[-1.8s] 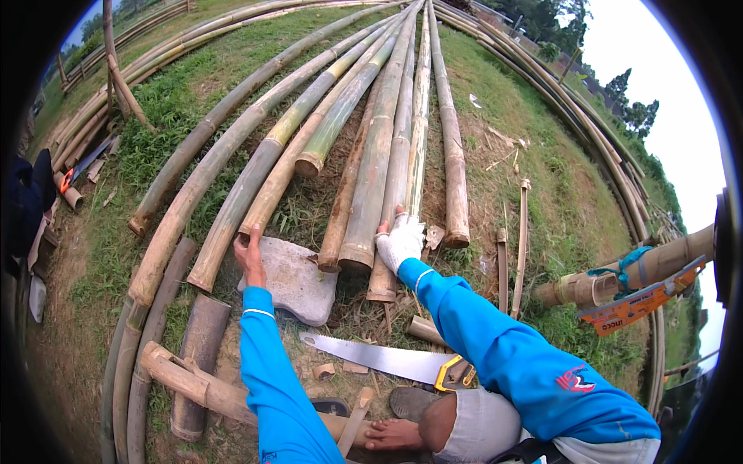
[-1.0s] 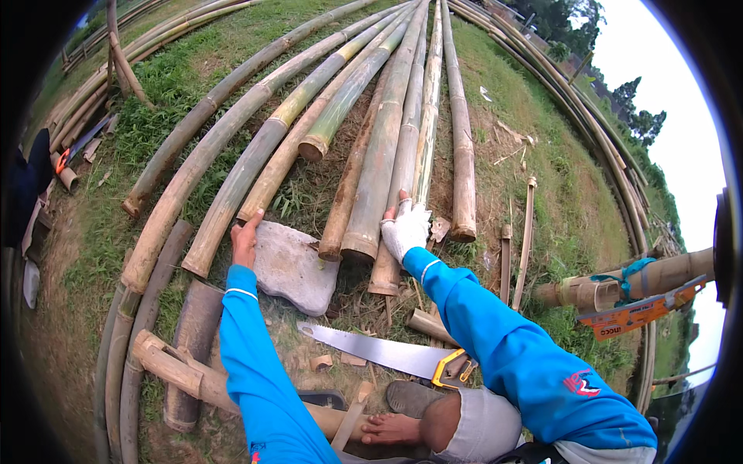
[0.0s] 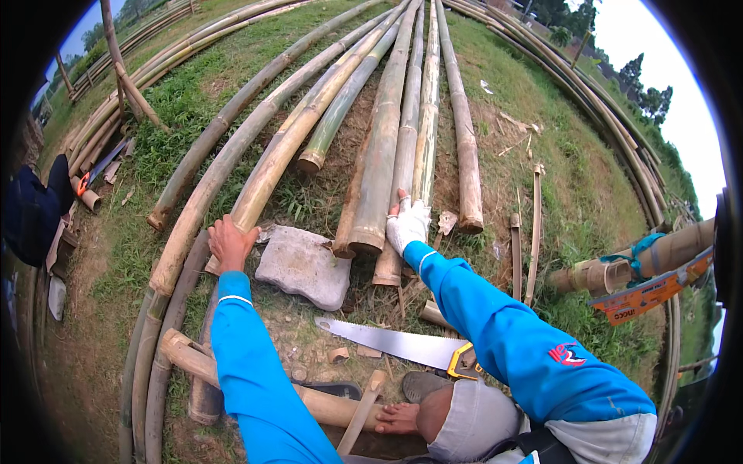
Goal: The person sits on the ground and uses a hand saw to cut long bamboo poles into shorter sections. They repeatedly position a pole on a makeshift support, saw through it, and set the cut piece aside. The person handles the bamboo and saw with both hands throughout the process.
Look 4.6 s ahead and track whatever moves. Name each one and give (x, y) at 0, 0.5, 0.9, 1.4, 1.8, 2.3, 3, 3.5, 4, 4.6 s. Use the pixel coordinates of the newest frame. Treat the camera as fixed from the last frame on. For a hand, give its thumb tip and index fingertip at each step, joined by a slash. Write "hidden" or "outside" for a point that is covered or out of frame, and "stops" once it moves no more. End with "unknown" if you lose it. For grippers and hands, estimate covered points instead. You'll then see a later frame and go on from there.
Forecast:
long green-yellow bamboo pole: (304, 119) (284, 148) (248, 264) (230, 238) (222, 266) (285, 265) (260, 327) (241, 336) (247, 369) (226, 454)
left hand: (259, 231)/(231, 220) (228, 312)/(202, 287) outside (202, 381)/(168, 351) (210, 390)/(183, 372) outside outside outside/(195, 456) (253, 449)/(223, 432) outside
right hand: (396, 208)/(403, 190) (394, 204)/(402, 186) (397, 198)/(404, 181) (395, 193)/(403, 176) (402, 193)/(408, 178) (399, 199)/(406, 181) (285, 217)/(285, 221) (250, 399)/(243, 380) (288, 194)/(280, 207) (265, 430)/(252, 417)

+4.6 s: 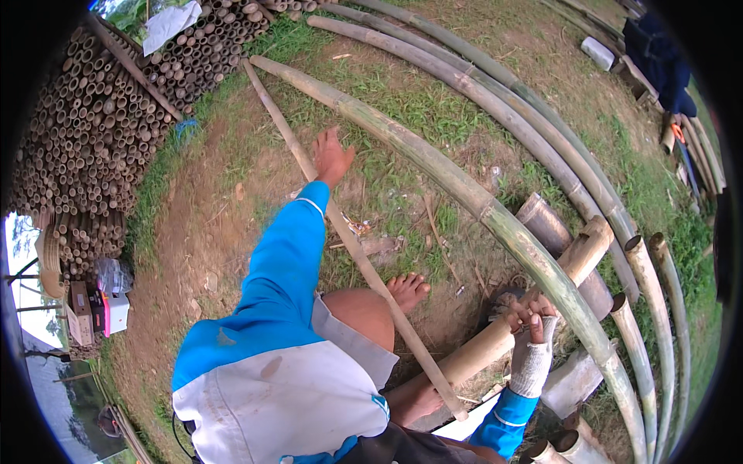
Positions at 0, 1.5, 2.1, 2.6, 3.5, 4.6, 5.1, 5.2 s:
long green-yellow bamboo pole: (511, 232) (583, 311) (590, 326) (537, 269) (542, 269) (543, 273) (582, 309) (589, 318)
long thin bamboo measuring strip: (346, 234) (489, 211) (492, 210) (422, 156) (427, 147) (438, 163) (493, 207) (504, 211)
left hand: (349, 151)/(332, 127) (455, 171)/(455, 132) (498, 247)/(532, 227) (463, 210)/(476, 188) (473, 198)/(488, 182) (499, 240)/(512, 213) (493, 228)/(503, 205) (496, 227)/(506, 205)
right hand: (532, 317)/(535, 296) (540, 277)/(548, 256) (543, 279)/(558, 268) (550, 278)/(562, 258) (559, 270)/(564, 251) (556, 280)/(561, 259) (525, 364)/(547, 354) (495, 391)/(515, 389)

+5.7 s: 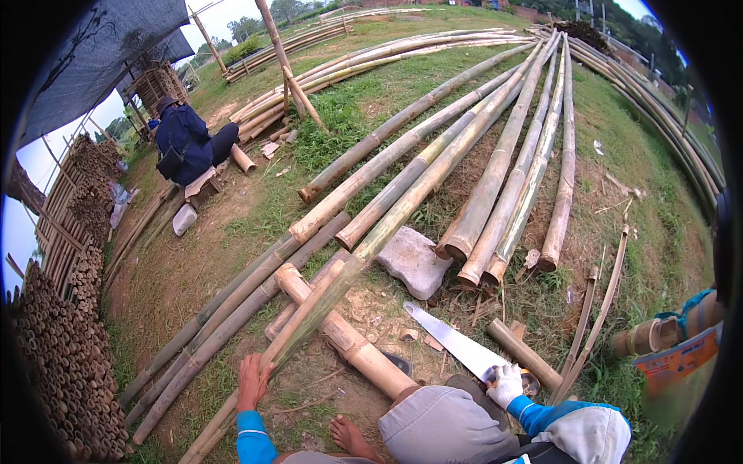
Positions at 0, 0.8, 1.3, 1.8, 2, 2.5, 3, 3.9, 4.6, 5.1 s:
long green-yellow bamboo pole: (354, 267) (339, 277) (339, 274) (337, 274) (335, 273) (347, 272) (345, 272) (345, 274) (346, 279) (336, 286)
long thin bamboo measuring strip: (273, 350) (265, 365) (266, 360) (284, 356) (276, 357) (269, 360) (266, 363) (266, 360) (268, 360) (303, 402)
hand saw with yellow-black handle: (474, 354) (477, 358) (477, 359) (483, 361) (474, 359) (473, 289) (377, 287) (369, 288) (378, 292) (375, 285)
left hand: (272, 366)/(262, 357) (270, 367)/(259, 360) (268, 364)/(257, 354) (270, 363)/(261, 355) (268, 362)/(258, 353) (270, 363)/(259, 355) (271, 364)/(260, 355) (274, 366)/(262, 354) (275, 367)/(262, 355) (307, 409)/(296, 398)
right hand: (487, 386)/(495, 369) (517, 405)/(531, 387) (520, 394)/(524, 377) (519, 404)/(514, 395) (512, 414)/(504, 399) (539, 341)/(541, 322) (414, 319)/(415, 301) (412, 323)/(408, 308) (435, 302)/(426, 303) (404, 321)/(398, 300)

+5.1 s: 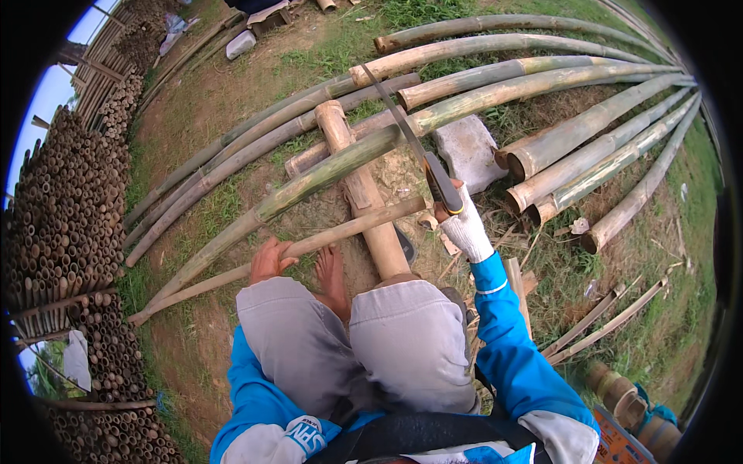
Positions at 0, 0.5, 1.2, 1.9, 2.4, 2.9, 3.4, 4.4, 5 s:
long green-yellow bamboo pole: (383, 139) (383, 139) (383, 139) (388, 150) (372, 158) (368, 147) (369, 144) (371, 146) (387, 140)
long thin bamboo measuring strip: (290, 251) (305, 297) (288, 305) (309, 289) stops
hand saw with yellow-black handle: (420, 151) (411, 146) (416, 142) (418, 162) (396, 171) (382, 154) (380, 142) (434, 279) (435, 278)
left hand: (294, 259)/(288, 244) (307, 292)/(300, 284) (319, 297)/(318, 280) (305, 210)/(297, 183) (290, 221)/(285, 187) (328, 189)/(318, 160) (329, 181)/(319, 153) (328, 183)/(321, 159) (326, 187)/(318, 160)
right hand: (431, 207)/(435, 183) (434, 205)/(438, 182) (436, 202)/(443, 178) (434, 225)/(438, 200) (416, 229)/(419, 199) (397, 207)/(401, 175) (396, 191)/(400, 163) (426, 293)/(438, 262) (421, 300)/(433, 266)

